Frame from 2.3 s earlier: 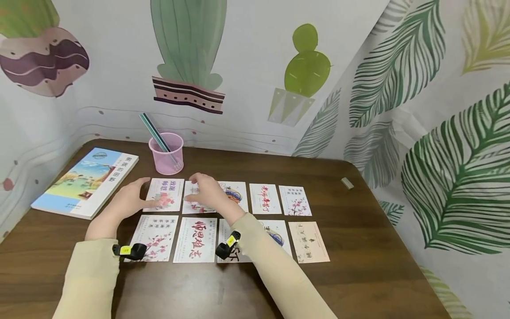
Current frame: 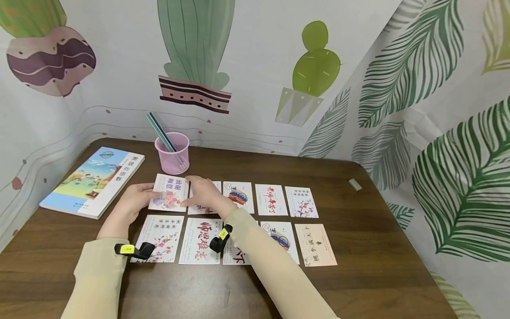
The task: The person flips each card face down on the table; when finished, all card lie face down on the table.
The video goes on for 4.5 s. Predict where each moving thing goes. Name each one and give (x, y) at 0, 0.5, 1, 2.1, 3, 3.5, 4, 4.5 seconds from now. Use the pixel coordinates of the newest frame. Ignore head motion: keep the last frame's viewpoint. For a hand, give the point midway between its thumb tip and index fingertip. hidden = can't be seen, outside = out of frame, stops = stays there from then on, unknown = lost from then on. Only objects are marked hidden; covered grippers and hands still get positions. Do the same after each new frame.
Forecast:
card with purple lettering and pink flowers: (169, 192) (166, 189) (163, 182) (172, 180) (168, 188) (167, 190) (166, 192) (166, 194)
left hand: (159, 187) (155, 186) (154, 180) (174, 182) (158, 186) (155, 190) (154, 192) (154, 194)

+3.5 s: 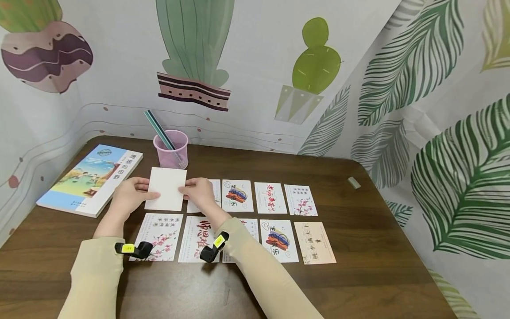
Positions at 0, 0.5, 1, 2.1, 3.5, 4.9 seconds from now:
left hand: (154, 188) (152, 190) (153, 192) (193, 182) (195, 180) (199, 189)
right hand: (180, 187) (186, 187) (178, 194) (214, 190) (213, 198) (210, 192)

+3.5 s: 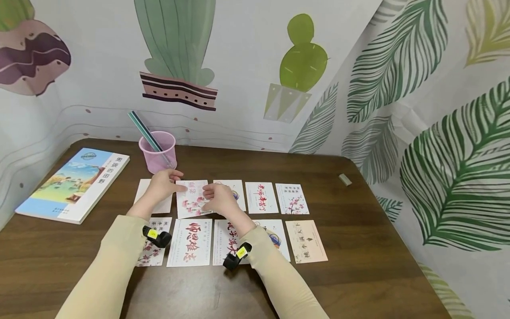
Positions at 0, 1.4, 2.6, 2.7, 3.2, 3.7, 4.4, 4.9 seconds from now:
card with pink lettering and blossoms: (193, 198) (192, 193) (202, 182) (203, 182) (202, 181) (195, 190) (193, 193) (192, 195)
left hand: (184, 182) (187, 191) (203, 181) (203, 182) (197, 179) (183, 183) (181, 187) (180, 188)
right hand: (202, 200) (199, 193) (198, 176) (200, 176) (212, 176) (206, 185) (210, 185) (201, 194)

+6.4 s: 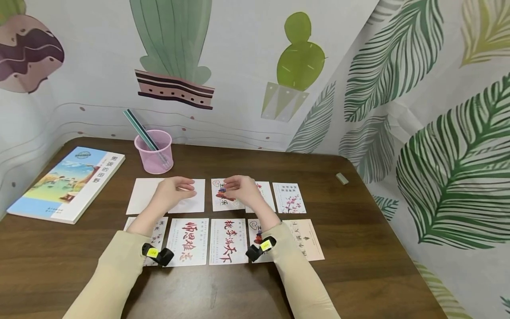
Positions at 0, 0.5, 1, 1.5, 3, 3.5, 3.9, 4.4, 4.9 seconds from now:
left hand: (194, 188) (215, 189) (219, 192) (220, 193) (219, 198) (219, 199) (219, 199) (218, 198) (220, 195)
right hand: (224, 188) (241, 188) (238, 195) (235, 196) (234, 186) stops

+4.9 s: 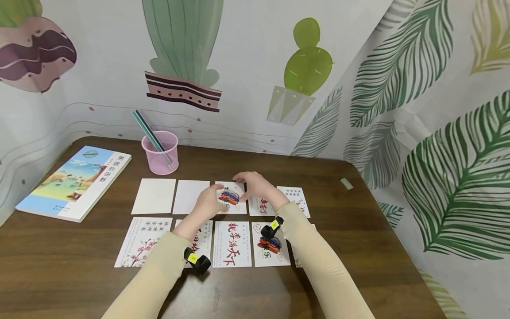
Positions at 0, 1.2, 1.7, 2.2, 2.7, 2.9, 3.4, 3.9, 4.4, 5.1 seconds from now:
birthday card with red and blue picture: (230, 198) (232, 194) (233, 193) (231, 190) (231, 182) (233, 181) (238, 182) (240, 181) (239, 184) (233, 190)
left hand: (225, 197) (220, 181) (229, 189) (226, 187) (226, 180) (230, 180) (241, 182) (244, 185) (224, 177) (221, 184)
right hand: (237, 190) (237, 189) (238, 189) (241, 182) (234, 180) (234, 179) (234, 177) (241, 177) (246, 179) (244, 185)

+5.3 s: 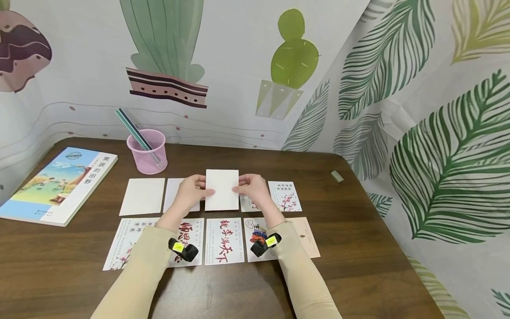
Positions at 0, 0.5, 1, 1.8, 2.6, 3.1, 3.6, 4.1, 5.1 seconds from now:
left hand: (210, 184) (208, 189) (205, 192) (208, 192) (244, 196) (248, 195) (249, 197) (248, 198) (248, 193)
right hand: (235, 185) (235, 189) (234, 190) (235, 189) (266, 191) (268, 194) (268, 194) (269, 190) (264, 188)

